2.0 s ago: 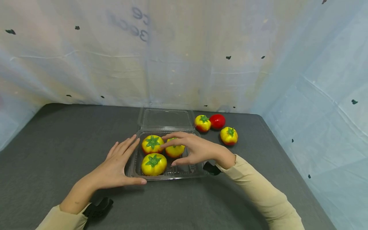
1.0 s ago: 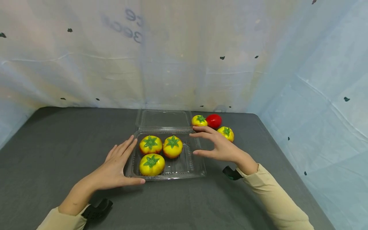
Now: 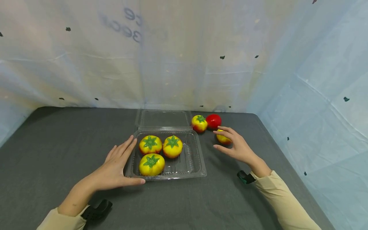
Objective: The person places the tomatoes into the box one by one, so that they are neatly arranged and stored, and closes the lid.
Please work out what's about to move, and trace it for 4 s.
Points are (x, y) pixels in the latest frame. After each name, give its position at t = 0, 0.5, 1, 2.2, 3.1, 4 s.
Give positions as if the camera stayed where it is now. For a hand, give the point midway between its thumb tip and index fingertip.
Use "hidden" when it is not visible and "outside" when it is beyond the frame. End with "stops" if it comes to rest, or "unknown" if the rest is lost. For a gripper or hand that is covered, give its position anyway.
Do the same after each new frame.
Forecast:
right hand: (212, 141) (215, 142) (219, 140) stops

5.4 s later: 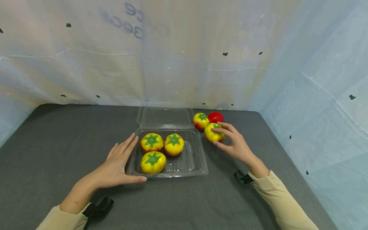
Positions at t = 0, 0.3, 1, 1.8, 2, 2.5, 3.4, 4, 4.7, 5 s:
yellow-red tomato with green stem: (214, 133) (212, 133) (204, 137) (190, 149) (186, 152) (181, 159) (175, 161) stops
right hand: (211, 138) (210, 138) (202, 142) (189, 155) (186, 159) (181, 165) (173, 166) (177, 162) (193, 142) (198, 133)

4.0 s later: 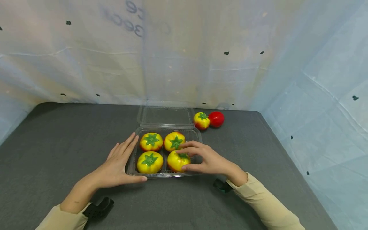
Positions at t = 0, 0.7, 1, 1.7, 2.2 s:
right hand: (178, 162) (194, 142) (199, 133) (199, 124) unknown

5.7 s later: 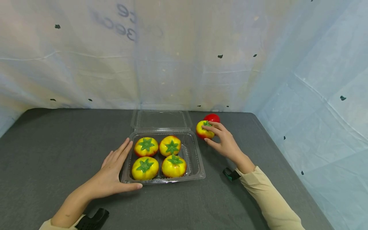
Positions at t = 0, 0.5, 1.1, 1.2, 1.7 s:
yellow-red tomato with green stem: (205, 130) (204, 129) (201, 130) (200, 130) (196, 133)
right hand: (202, 135) (200, 134) (197, 136) (197, 136) (193, 139)

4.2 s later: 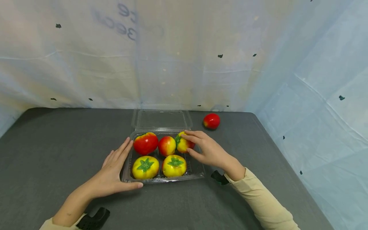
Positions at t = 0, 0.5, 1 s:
right hand: (182, 144) (187, 141) (193, 138)

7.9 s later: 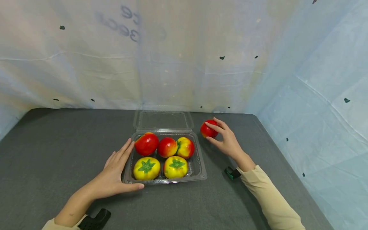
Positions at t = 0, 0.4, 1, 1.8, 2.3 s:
red tomato: hidden (209, 130) (207, 133) (200, 141) (198, 145)

